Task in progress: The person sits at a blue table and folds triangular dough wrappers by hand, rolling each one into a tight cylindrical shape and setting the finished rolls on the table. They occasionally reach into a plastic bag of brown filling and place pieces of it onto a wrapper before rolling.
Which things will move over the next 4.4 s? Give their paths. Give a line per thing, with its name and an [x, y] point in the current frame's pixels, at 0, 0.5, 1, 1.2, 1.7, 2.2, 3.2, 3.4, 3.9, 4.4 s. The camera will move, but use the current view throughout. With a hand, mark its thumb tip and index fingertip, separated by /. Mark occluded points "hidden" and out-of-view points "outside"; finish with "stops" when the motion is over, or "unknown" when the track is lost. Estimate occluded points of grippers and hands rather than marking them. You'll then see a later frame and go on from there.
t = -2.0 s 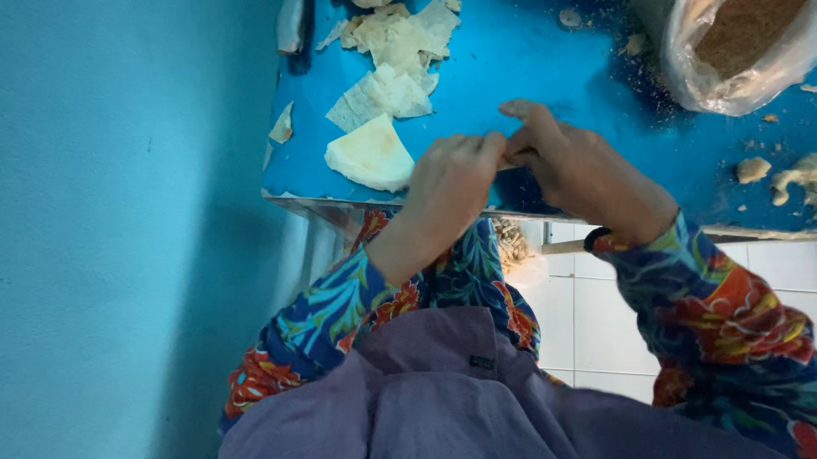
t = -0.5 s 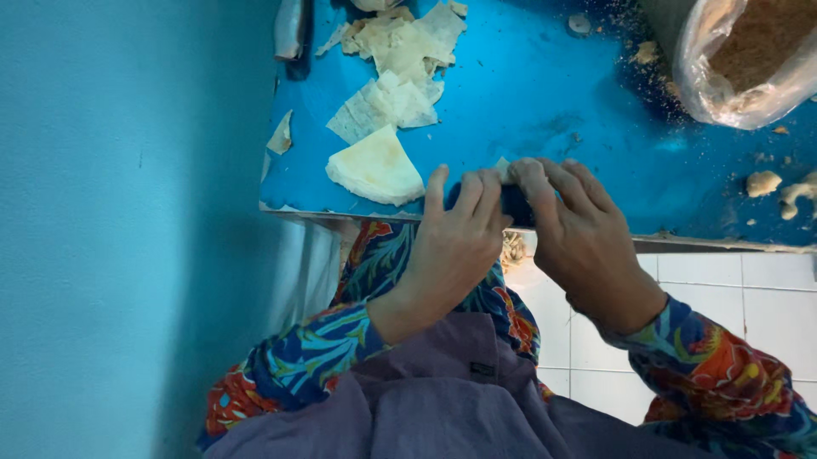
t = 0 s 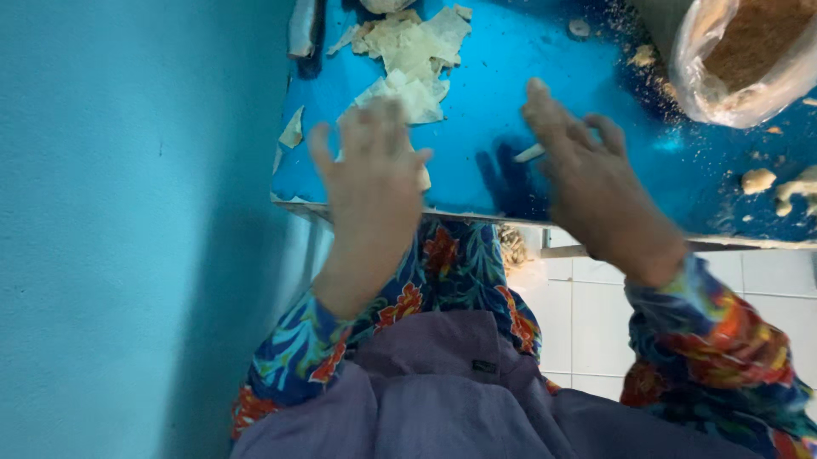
stack of triangular dough wrappers: [420, 176] [399, 164] [444, 147] [489, 151] [487, 142] [490, 144] [385, 135] stops
small dough roll: [529, 153] [524, 160] [602, 148] [633, 158] [630, 168] stops
dough wrapper: hidden hidden hidden hidden hidden hidden [500, 163] [514, 176] stops
left hand: [429, 152]/[399, 102] [407, 165]/[376, 135] [435, 131]/[420, 114] [484, 131]/[475, 118] [497, 166]/[480, 117] [478, 159]/[485, 110] [446, 174]/[469, 143] [500, 209]/[501, 185] [493, 216]/[496, 187] [491, 219]/[494, 190]
right hand: [545, 166]/[531, 80] [540, 164]/[541, 109] [608, 147]/[642, 86] [630, 151]/[671, 96] [508, 157]/[530, 88] [504, 158]/[526, 101] [529, 187]/[522, 140] [694, 194]/[699, 153] [784, 252]/[763, 211] [628, 197]/[571, 164]

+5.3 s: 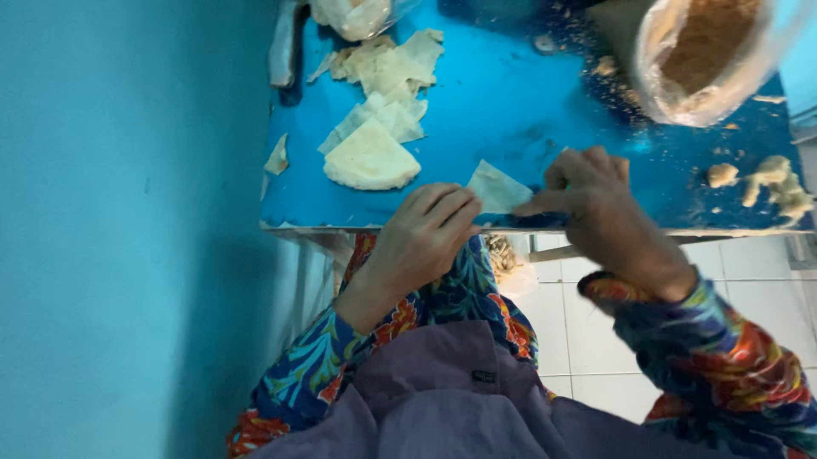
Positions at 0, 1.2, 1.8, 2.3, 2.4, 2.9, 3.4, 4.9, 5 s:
dough wrapper: [497, 190] [497, 190] [485, 187] [499, 192] [500, 192] [497, 189] [491, 180] [488, 173] [490, 181]
left hand: [478, 230]/[477, 204] [466, 205]/[452, 192] [470, 205]/[454, 206] [484, 204]/[469, 203] [481, 203]/[471, 202] [482, 221]/[493, 197] [482, 215]/[490, 203] [467, 195]/[472, 185] [469, 195]/[471, 191]
right hand: [570, 202]/[525, 212] [686, 28]/[723, 0] [494, 201]/[486, 155] [527, 186]/[532, 146] [538, 189]/[532, 143] [525, 200]/[515, 152] [521, 207]/[509, 152] [511, 185]/[502, 148] [509, 187]/[496, 146]

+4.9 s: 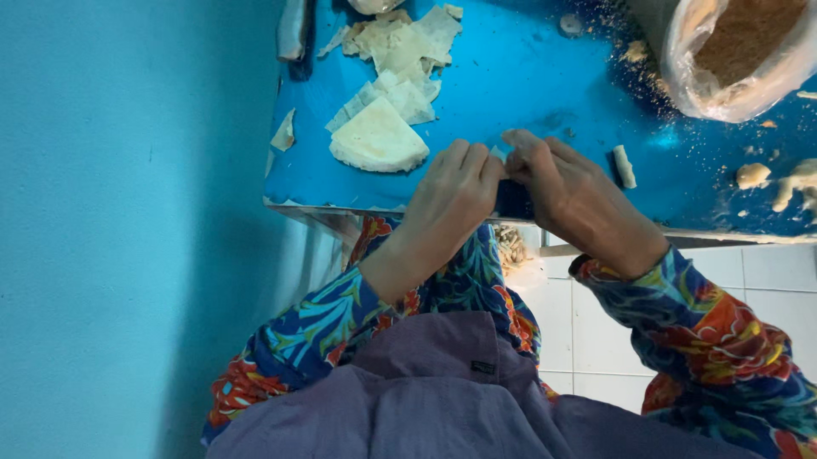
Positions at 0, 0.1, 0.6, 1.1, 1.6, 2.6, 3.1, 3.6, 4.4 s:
stack of triangular dough wrappers: [378, 139] [378, 139] [378, 139] [378, 139] [396, 140] [379, 139] stops
dough wrapper: [499, 159] [501, 167] [497, 167] [492, 153] [604, 155] [614, 157] stops
dough wrapper: hidden hidden hidden hidden hidden [523, 174] [501, 177] [526, 186] [507, 185]
torn wrapper scrap: hidden hidden hidden hidden hidden hidden hidden [488, 174] [331, 104]
left hand: [476, 181]/[482, 171] [479, 181]/[481, 177] [478, 202]/[481, 183] [443, 155]/[419, 99] [389, 142]/[378, 112] [491, 179]/[498, 150] [488, 181]/[490, 156] [477, 166]/[479, 153] [485, 208]/[487, 195]
right hand: [522, 172]/[515, 133] [520, 174]/[509, 131] [536, 204]/[518, 167] [541, 166]/[526, 92] [627, 152]/[646, 101] [548, 155]/[592, 80] [505, 203]/[553, 127] [555, 187]/[560, 129] [792, 220]/[777, 171]

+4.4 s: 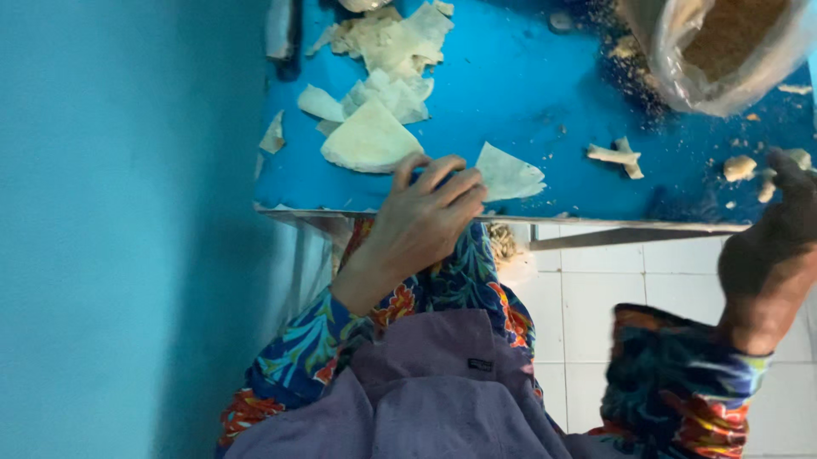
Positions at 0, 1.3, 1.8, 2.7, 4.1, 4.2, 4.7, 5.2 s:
left hand: [478, 207]/[480, 194] [472, 220]/[478, 199] [474, 219]/[479, 199] [473, 220]/[478, 201] [466, 216]/[471, 199] [467, 217]/[471, 200] [469, 214]/[472, 196] [467, 191]/[448, 181]
right hand: [774, 213]/[761, 166] [607, 200]/[555, 173] [548, 169]/[517, 152] [534, 161]/[498, 142] [727, 82]/[700, 55] [727, 30]/outside [670, 12]/outside [676, 37]/[678, 36]

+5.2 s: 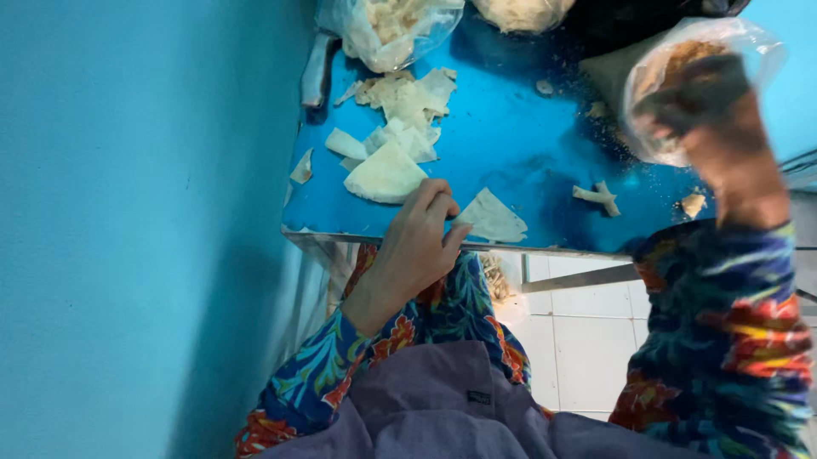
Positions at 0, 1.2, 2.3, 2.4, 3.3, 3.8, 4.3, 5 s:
dough wrapper: [490, 218] [499, 218] [491, 207] [489, 206] [485, 200] [489, 213] [482, 201] [580, 198]
left hand: [468, 225]/[451, 216] [479, 228]/[477, 224] [476, 228]/[481, 219] [476, 223]/[480, 219] [470, 225]/[475, 212] [465, 232]/[466, 230] [491, 220]/[479, 172] [379, 181]/[369, 176]
right hand: [640, 103]/[641, 102] [534, 227]/[534, 179] [505, 223]/[501, 173] [498, 223]/[486, 161] [516, 218]/[500, 170] [512, 221]/[510, 176] [513, 231]/[493, 176] [469, 208]/[470, 171]

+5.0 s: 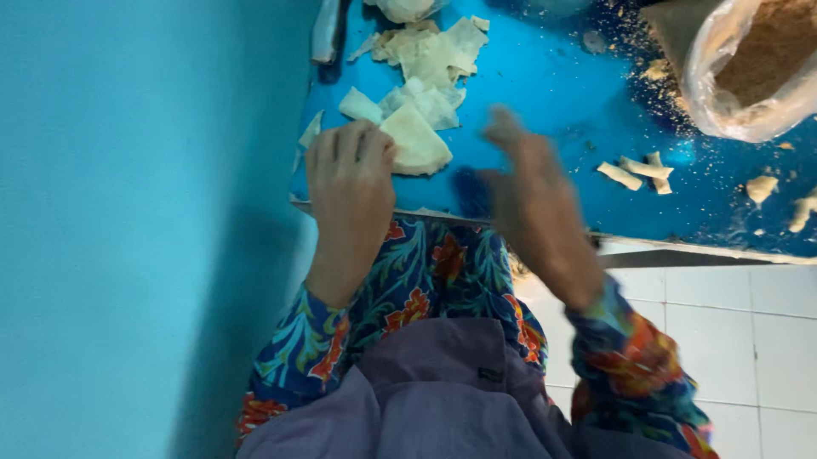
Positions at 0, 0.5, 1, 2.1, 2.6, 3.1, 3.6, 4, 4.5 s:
dough wrapper: hidden [414, 103] [500, 182] [516, 185] stops
left hand: [394, 146]/[384, 141] [380, 122]/[374, 96] [466, 187]/[475, 163] [493, 218]/[497, 205] [486, 199]/[476, 180] [488, 203]/[474, 191] [496, 205]/[496, 180] [489, 199]/[488, 184] [488, 195]/[486, 186]
right hand: [492, 181]/[494, 138] [442, 120]/[444, 77] [537, 200]/[523, 162] [762, 78]/[735, 62] [691, 51]/[743, 9] [687, 44]/outside [726, 24]/outside [527, 175]/[546, 139] [552, 193]/[567, 151]

